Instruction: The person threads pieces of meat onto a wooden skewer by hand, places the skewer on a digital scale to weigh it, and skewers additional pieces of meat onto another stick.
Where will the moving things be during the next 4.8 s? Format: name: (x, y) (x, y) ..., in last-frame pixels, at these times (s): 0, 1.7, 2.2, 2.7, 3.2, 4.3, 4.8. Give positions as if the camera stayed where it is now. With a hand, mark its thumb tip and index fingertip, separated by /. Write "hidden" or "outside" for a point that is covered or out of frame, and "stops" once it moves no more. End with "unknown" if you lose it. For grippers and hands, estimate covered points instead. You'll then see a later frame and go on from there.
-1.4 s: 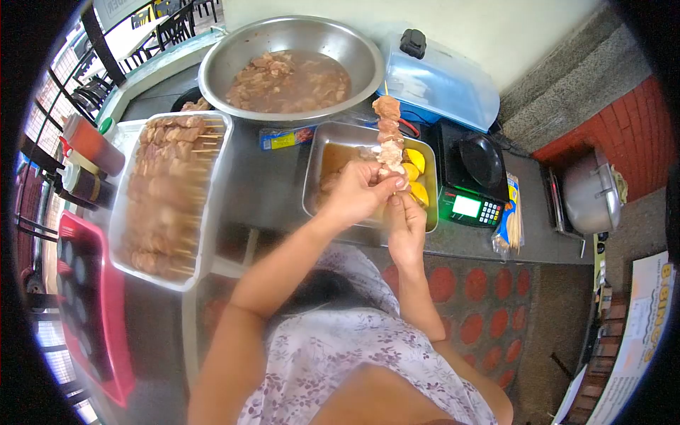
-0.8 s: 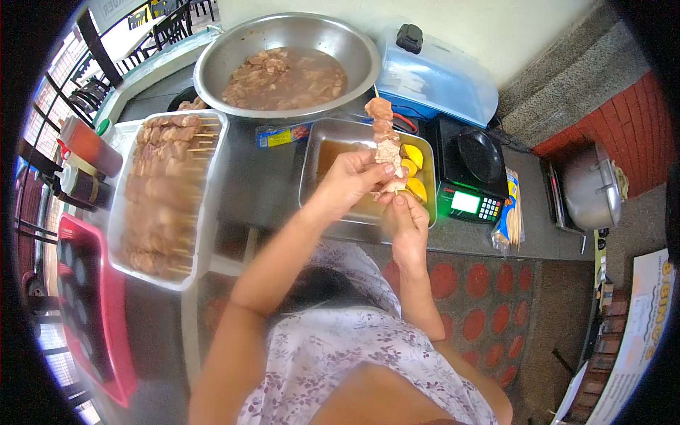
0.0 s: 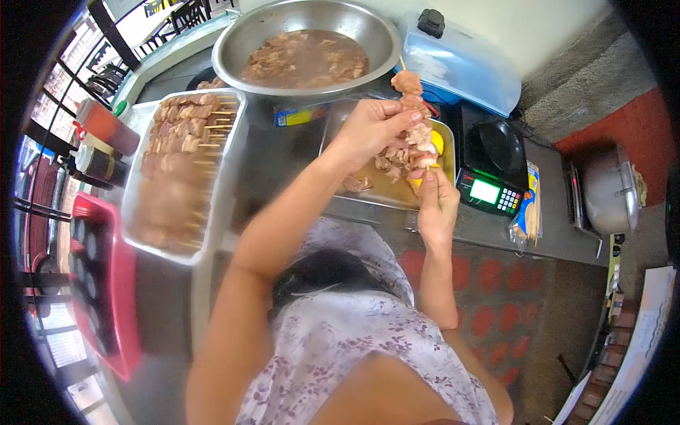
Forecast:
wooden skewer with raw meat pieces: (416, 123) (411, 163) (412, 165) (417, 126) (408, 121) (401, 124) (397, 116)
left hand: (417, 110)/(424, 116) (374, 105)/(373, 110) (371, 112)/(374, 102) (410, 145)/(413, 141) (418, 140)/(427, 151) (408, 132)/(418, 138) (402, 130)/(413, 136)
right hand: (426, 171)/(411, 176) (440, 201)/(431, 208) (440, 202)/(429, 209) (429, 174)/(412, 182) (418, 173)/(401, 174) (415, 169)/(404, 174) (415, 157)/(404, 164)

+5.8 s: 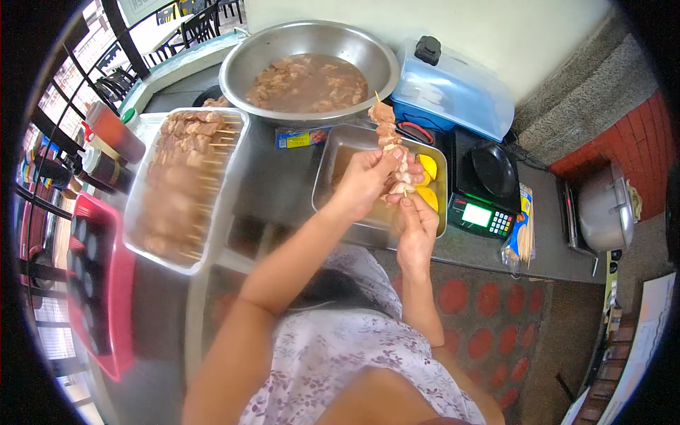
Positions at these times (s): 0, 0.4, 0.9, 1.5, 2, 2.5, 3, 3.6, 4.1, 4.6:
left hand: (399, 146)/(412, 158) (398, 147)/(412, 156) (398, 145)/(411, 155) (400, 143)/(413, 152) (397, 135)/(410, 145) (391, 123)/(405, 132) (383, 104)/(397, 113) (382, 109)/(395, 115) (380, 105)/(396, 114) (379, 113)/(396, 122)

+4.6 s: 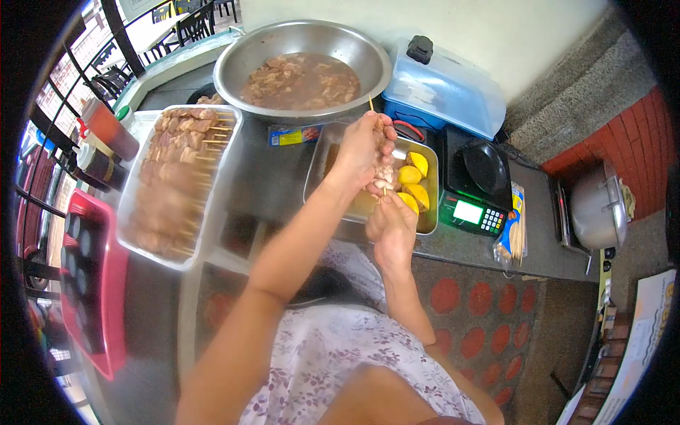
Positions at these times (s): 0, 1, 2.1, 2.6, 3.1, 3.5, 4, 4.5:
wooden skewer with raw meat pieces: (380, 153) (385, 153) (382, 154) (390, 153) (375, 148) (362, 155) (356, 158) (355, 158)
left hand: (370, 110)/(387, 119) (384, 115)/(392, 136) (372, 106)/(380, 118) (383, 115)/(385, 125) (362, 109)/(371, 123) (343, 116)/(351, 127) (355, 137)/(356, 134) (353, 135)/(357, 128)
right hand: (385, 195)/(376, 191) (393, 194)/(380, 189) (388, 194)/(375, 193) (398, 187)/(393, 185) (390, 192)/(391, 187) (382, 194)/(384, 190) (375, 196)/(380, 192) (374, 197)/(378, 192)

